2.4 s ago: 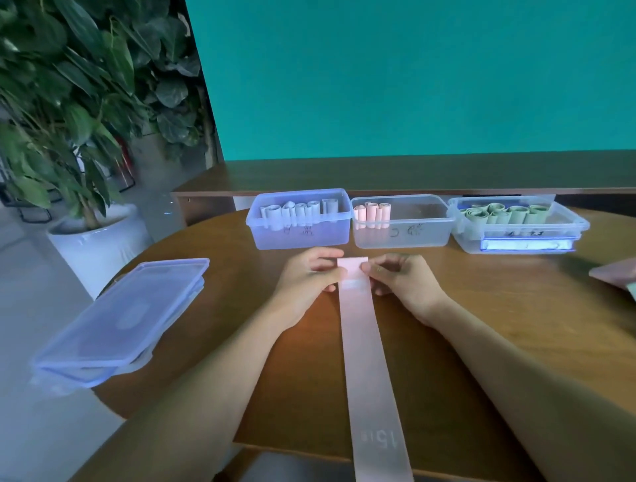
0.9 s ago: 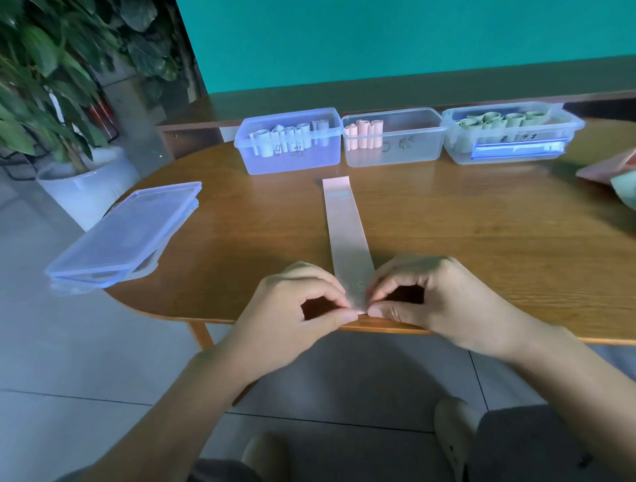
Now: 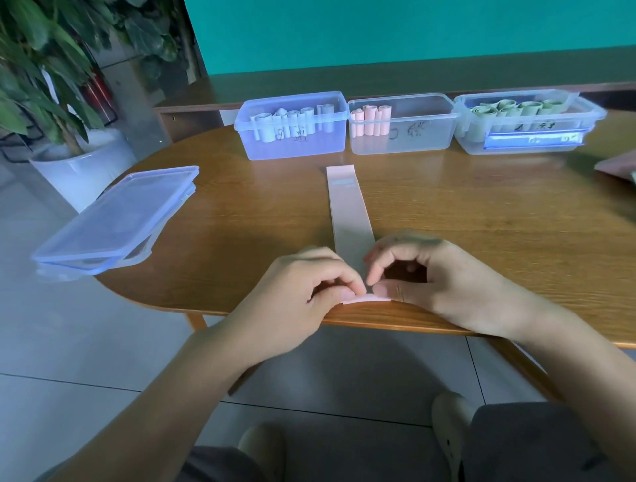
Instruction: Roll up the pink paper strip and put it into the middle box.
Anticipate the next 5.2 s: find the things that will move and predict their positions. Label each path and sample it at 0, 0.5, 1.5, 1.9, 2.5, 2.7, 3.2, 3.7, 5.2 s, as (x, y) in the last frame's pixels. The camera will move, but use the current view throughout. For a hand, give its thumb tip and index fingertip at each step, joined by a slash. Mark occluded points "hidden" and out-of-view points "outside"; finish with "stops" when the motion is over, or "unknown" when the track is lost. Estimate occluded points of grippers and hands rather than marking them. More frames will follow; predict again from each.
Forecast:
pink paper strip: (351, 227) (352, 228) (352, 225) (350, 222) (350, 221) (351, 220) (351, 218) (349, 216) (347, 203)
left hand: (350, 290)/(365, 289) (362, 298)/(355, 295) (356, 283)/(365, 285) (361, 277)/(366, 279) (357, 273)/(358, 277) (359, 276)/(359, 274) (358, 273)/(359, 268) (348, 262)/(358, 249) (343, 242)/(350, 228)
right hand: (376, 294)/(371, 289) (379, 308)/(374, 301) (376, 286)/(376, 284) (377, 293)/(372, 287) (377, 278)/(372, 276) (375, 280)/(371, 275) (374, 267)/(367, 270) (373, 259)/(367, 257) (368, 246)/(346, 234)

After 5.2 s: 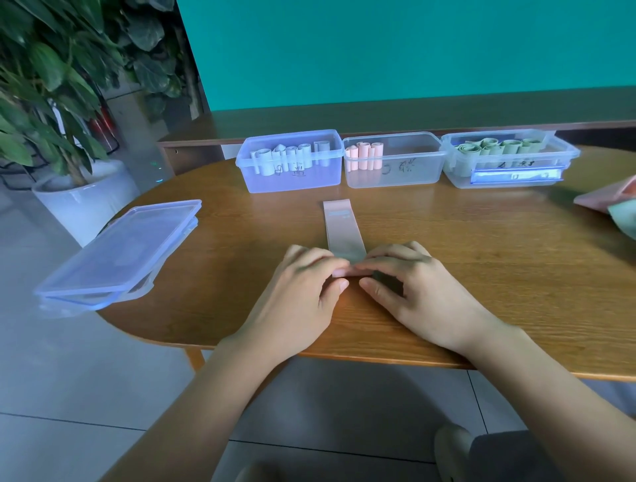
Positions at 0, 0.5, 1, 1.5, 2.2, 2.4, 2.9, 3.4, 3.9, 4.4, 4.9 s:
pink paper strip: (344, 238) (345, 234) (344, 230) (345, 223) (345, 216) (344, 215) (343, 214) (346, 219) (351, 244) (346, 261) (346, 263)
left hand: (341, 276)/(347, 261) (338, 266)/(346, 252) (339, 259)/(353, 246) (334, 248)/(354, 235) (336, 241)/(348, 224) (334, 239)/(343, 220) (333, 235)/(339, 210) (348, 229)/(337, 198) (376, 282)/(365, 241) (392, 343)/(393, 328) (350, 283)/(348, 269)
right hand: (364, 280)/(344, 268) (364, 277)/(348, 258) (361, 270)/(343, 248) (357, 259)/(348, 234) (356, 250)/(340, 229) (355, 249)/(340, 226) (354, 247)/(344, 218) (373, 223)/(362, 211) (364, 216)/(351, 215) (330, 225)/(331, 204) (339, 204)/(343, 184)

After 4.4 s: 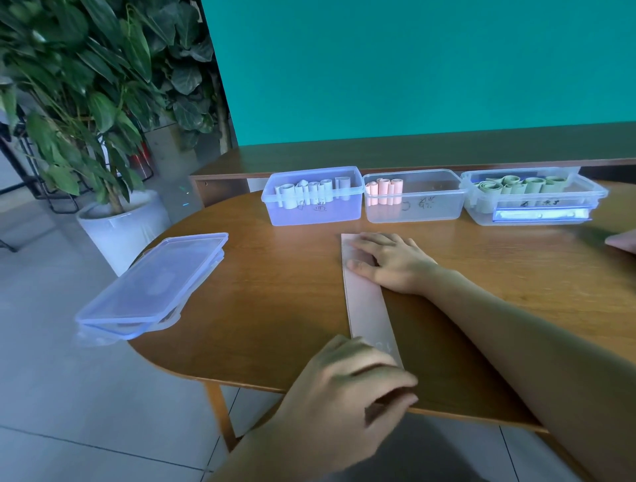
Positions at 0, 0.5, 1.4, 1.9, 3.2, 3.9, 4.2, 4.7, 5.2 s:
pink paper strip: (367, 303) (367, 304) (366, 309) (364, 318) (362, 316) (365, 316) (363, 314) stops
left hand: (414, 391)/(415, 375) (371, 326)/(369, 310) (383, 376)/(361, 311) (378, 395)/(368, 368) (369, 364)/(351, 367) (377, 380)/(369, 380) (373, 366)/(362, 371) (374, 360)/(362, 364) (360, 366)/(371, 364)
right hand: (350, 261)/(351, 239) (359, 240)/(363, 221) (362, 272)/(370, 261) (381, 334)/(377, 321) (389, 373)/(406, 372) (389, 393)/(386, 383) (384, 377)/(386, 380) (380, 366)/(404, 370) (380, 362)/(392, 356)

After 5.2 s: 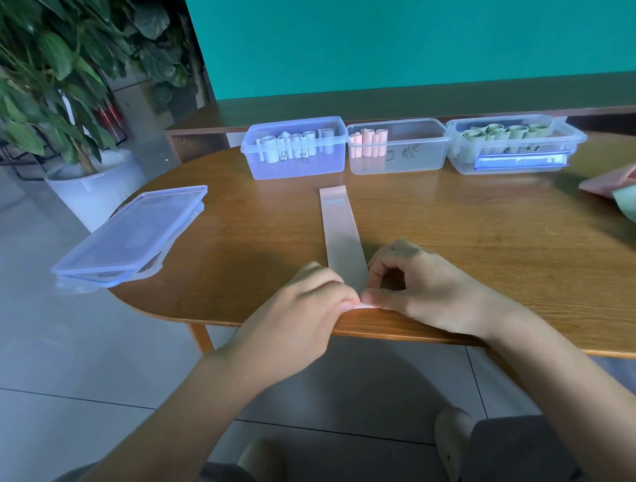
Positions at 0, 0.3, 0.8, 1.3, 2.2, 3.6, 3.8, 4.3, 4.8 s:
pink paper strip: (343, 244) (343, 243) (343, 242) (341, 241) (341, 236) (339, 228) (338, 226) (338, 222) (337, 219)
left hand: (340, 301)/(351, 300) (354, 296)/(355, 296) (346, 295)/(349, 297) (343, 288)/(344, 288) (345, 275)/(344, 279) (343, 255)/(350, 253) (338, 255)/(348, 251) (339, 246)/(344, 240) (343, 241)/(342, 236)
right hand: (360, 297)/(371, 291) (363, 293)/(371, 291) (369, 293)/(365, 296) (368, 294)/(361, 292) (367, 282)/(362, 280) (361, 263)/(356, 259) (363, 254)/(355, 254) (360, 254)/(354, 247) (358, 249)/(349, 243)

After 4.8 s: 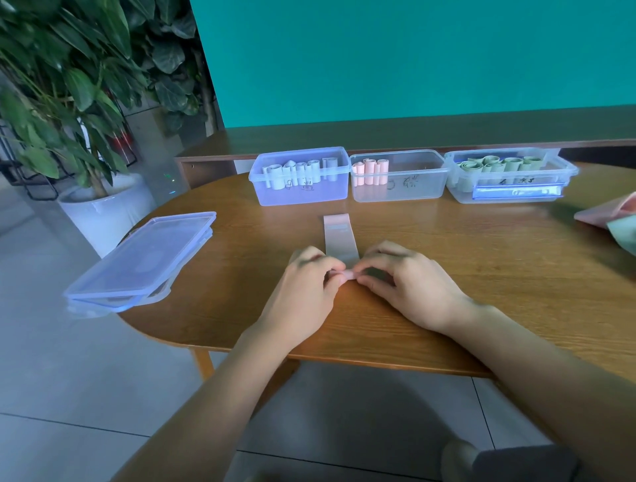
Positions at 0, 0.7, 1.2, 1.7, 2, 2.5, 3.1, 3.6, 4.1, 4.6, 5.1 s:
pink paper strip: (341, 247) (341, 245) (342, 246) (342, 242) (342, 241) (343, 243) (345, 243) (347, 241) (345, 236) stops
left hand: (347, 269)/(345, 264) (342, 267)/(346, 263) (337, 264)/(344, 263) (346, 257)/(358, 252) (342, 254)/(347, 256) (352, 258)/(352, 254) (356, 256)/(350, 256) (348, 249)/(348, 244) (340, 243)/(350, 237) (348, 236)/(349, 234) (337, 226)/(339, 230)
right hand: (361, 277)/(352, 271) (366, 261)/(350, 245) (370, 256)/(351, 262) (374, 251)/(346, 255) (370, 248)/(347, 251) (362, 244)/(342, 246) (364, 230)/(346, 219) (364, 228)/(346, 217) (362, 225)/(345, 217) (362, 220)/(345, 216) (357, 207)/(345, 218)

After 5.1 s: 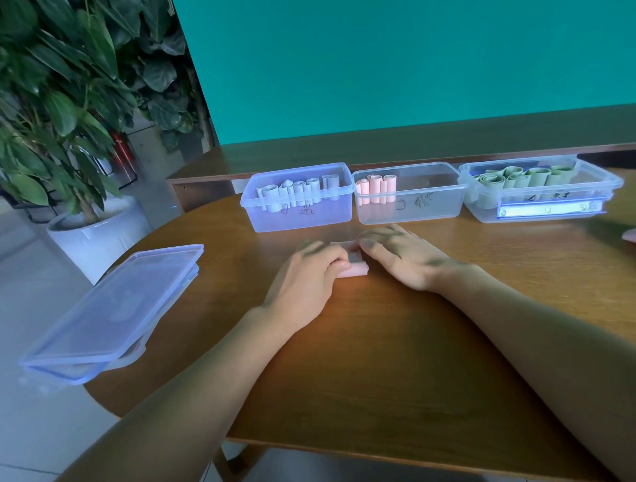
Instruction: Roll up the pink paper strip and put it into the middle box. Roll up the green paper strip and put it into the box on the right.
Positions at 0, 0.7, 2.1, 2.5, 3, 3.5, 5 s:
pink paper strip: (352, 264) (349, 255) (341, 231) (378, 195) (424, 154) (403, 179) (413, 168)
left hand: (342, 259)/(344, 264) (340, 250)/(343, 251) (339, 238)/(343, 225) (372, 214)/(375, 197) (382, 187)/(376, 180) (389, 193)/(382, 185) (446, 197)/(434, 176)
right hand: (364, 237)/(350, 246) (367, 225)/(350, 247) (354, 238)/(346, 230) (388, 200)/(383, 195) (425, 161)/(423, 169) (403, 174)/(401, 174) (508, 142)/(505, 148)

